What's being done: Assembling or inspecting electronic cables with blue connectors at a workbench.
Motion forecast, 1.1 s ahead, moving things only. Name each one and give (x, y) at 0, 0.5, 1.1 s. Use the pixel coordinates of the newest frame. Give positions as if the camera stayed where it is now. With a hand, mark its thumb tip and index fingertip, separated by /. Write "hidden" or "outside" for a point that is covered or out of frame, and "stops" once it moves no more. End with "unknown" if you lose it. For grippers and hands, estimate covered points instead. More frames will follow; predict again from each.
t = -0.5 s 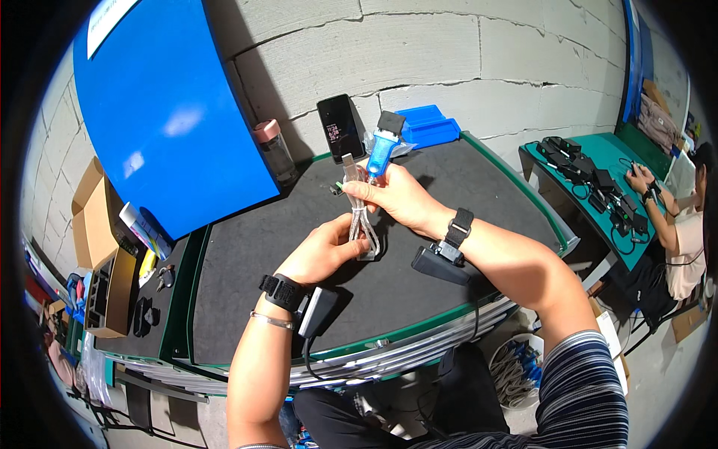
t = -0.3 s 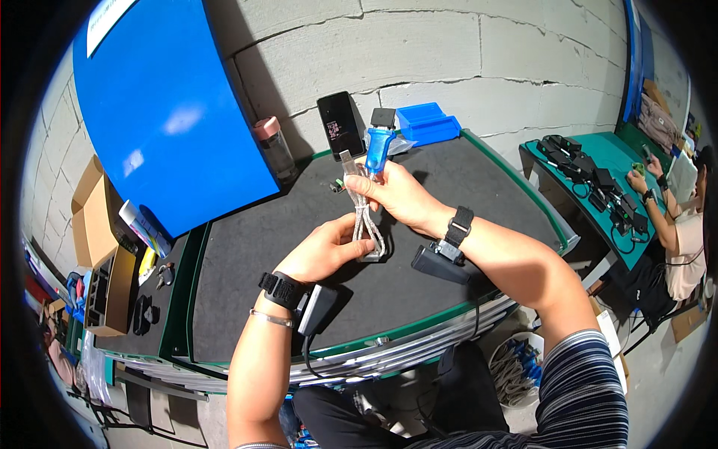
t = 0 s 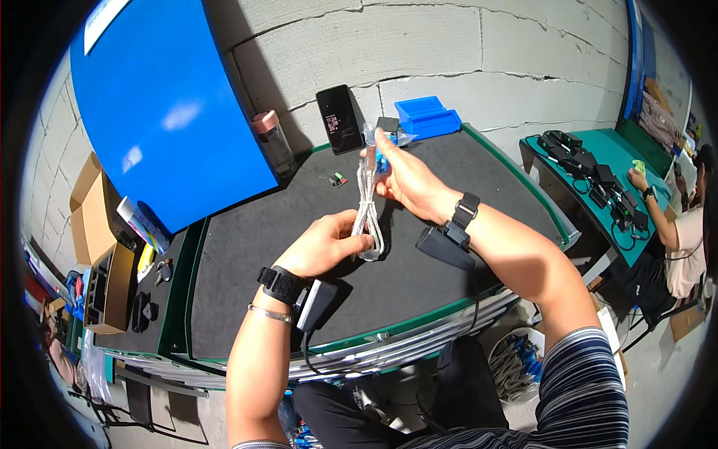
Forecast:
coiled silver cable with blue connector: (368, 196) (354, 170) (363, 181)
left hand: (370, 241)/(372, 229) (317, 206)/(313, 188) (354, 220)/(337, 219)
right hand: (378, 135)/(360, 162) (373, 140)/(362, 152) (365, 161)/(357, 145)

